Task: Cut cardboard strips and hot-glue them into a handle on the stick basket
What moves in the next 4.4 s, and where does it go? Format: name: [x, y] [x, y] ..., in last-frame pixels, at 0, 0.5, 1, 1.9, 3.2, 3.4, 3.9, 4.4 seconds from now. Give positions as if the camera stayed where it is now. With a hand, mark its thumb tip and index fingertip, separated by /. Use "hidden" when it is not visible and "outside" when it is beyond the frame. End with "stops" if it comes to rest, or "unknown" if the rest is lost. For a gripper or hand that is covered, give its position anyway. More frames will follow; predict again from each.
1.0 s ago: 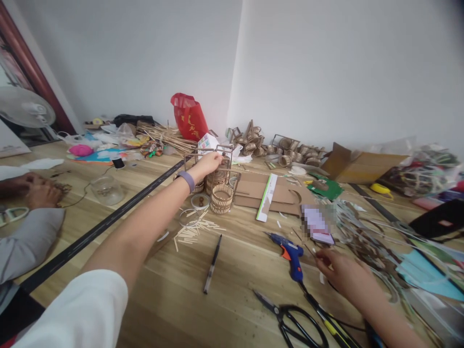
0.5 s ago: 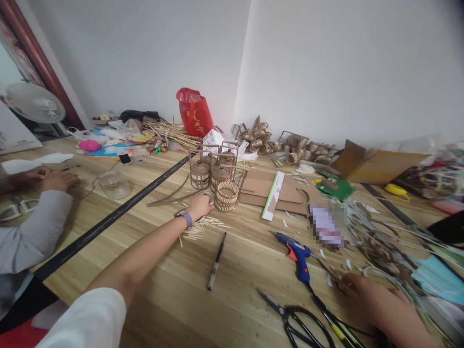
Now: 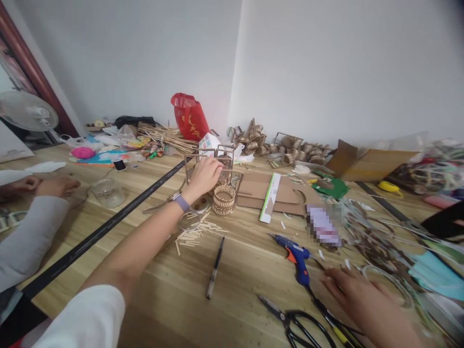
round stick basket with unfinished handle: [224, 199] [226, 198] [249, 225] [261, 248] stops
blue hot glue gun: [296, 255] [294, 254] [329, 246] [303, 262] [300, 260] [302, 262] [298, 260] [297, 260]
left hand: [218, 169]/[220, 169] [242, 170]/[233, 172] [261, 184]/[260, 188] [273, 213]/[276, 219] [280, 218]/[278, 216] stops
right hand: [323, 275]/[322, 277] [293, 262]/[302, 273] [325, 258]/[330, 260] [313, 245]/[298, 255] [305, 240]/[295, 256] stops

